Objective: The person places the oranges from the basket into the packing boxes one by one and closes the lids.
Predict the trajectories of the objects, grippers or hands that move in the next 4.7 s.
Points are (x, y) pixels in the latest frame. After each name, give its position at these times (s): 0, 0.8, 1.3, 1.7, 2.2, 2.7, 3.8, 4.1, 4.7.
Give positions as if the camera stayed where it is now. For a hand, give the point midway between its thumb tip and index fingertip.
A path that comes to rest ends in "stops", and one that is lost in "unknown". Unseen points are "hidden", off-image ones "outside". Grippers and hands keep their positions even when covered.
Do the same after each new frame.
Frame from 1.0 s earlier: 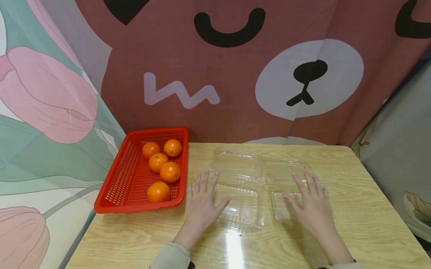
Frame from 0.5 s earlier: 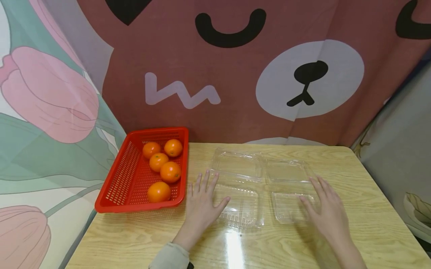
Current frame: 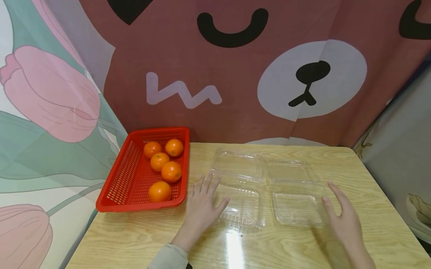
right hand: (330, 190) (342, 196) (335, 202) (333, 204) (332, 203) (332, 203) (331, 205) stops

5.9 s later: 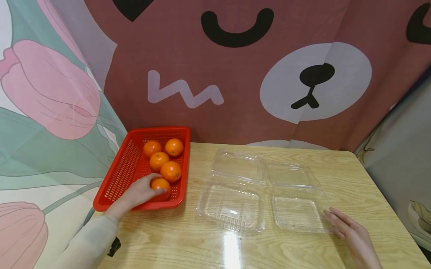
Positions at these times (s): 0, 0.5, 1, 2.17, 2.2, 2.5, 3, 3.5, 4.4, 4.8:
orange: (160, 189) (158, 184) (158, 178) (178, 167) (179, 167) (190, 165) (201, 164) (216, 166) (244, 174) (256, 180)
left hand: (165, 183) (162, 178) (162, 173) (183, 164) (184, 164) (194, 162) (206, 162) (222, 164) (252, 172) (263, 178)

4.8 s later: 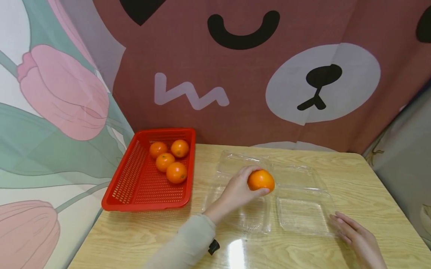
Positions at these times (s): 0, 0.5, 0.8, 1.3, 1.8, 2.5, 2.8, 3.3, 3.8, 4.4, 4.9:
orange: (261, 182) (272, 188) (279, 190) (292, 199) (311, 207) (317, 211) (316, 212) (315, 216) (315, 216) (319, 216) (313, 214)
left hand: (268, 179) (279, 185) (286, 188) (301, 198) (319, 207) (326, 211) (325, 213) (324, 217) (325, 218) (331, 214) (341, 210)

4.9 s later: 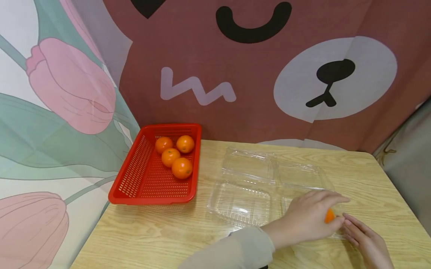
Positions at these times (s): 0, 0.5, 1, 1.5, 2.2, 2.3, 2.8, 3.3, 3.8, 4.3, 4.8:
left hand: (351, 211) (349, 210) (330, 211) (307, 208) (272, 197) (264, 193) (240, 185) (217, 169) (202, 159) (191, 157) (187, 158)

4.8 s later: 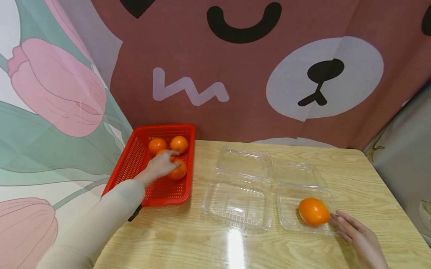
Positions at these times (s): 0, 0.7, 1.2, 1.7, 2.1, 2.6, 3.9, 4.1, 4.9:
orange: (177, 169) (177, 170) (176, 171) (175, 165) (173, 159) (176, 155) (218, 170) (224, 174) (255, 191)
left hand: (181, 159) (183, 167) (183, 169) (180, 161) (177, 156) (181, 152) (224, 169) (230, 173) (262, 190)

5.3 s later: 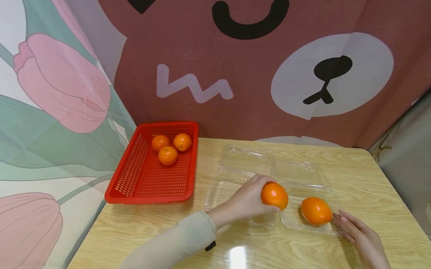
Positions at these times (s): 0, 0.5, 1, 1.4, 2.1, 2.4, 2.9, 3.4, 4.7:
orange: (275, 197) (290, 201) (298, 202) (301, 204) stops
left hand: (281, 196) (297, 200) (307, 202) (309, 205) (311, 209) (310, 208) (310, 208) (310, 210) (294, 172)
right hand: (341, 213) (341, 211) (343, 215) (345, 216) (343, 213) (345, 214) (347, 216) stops

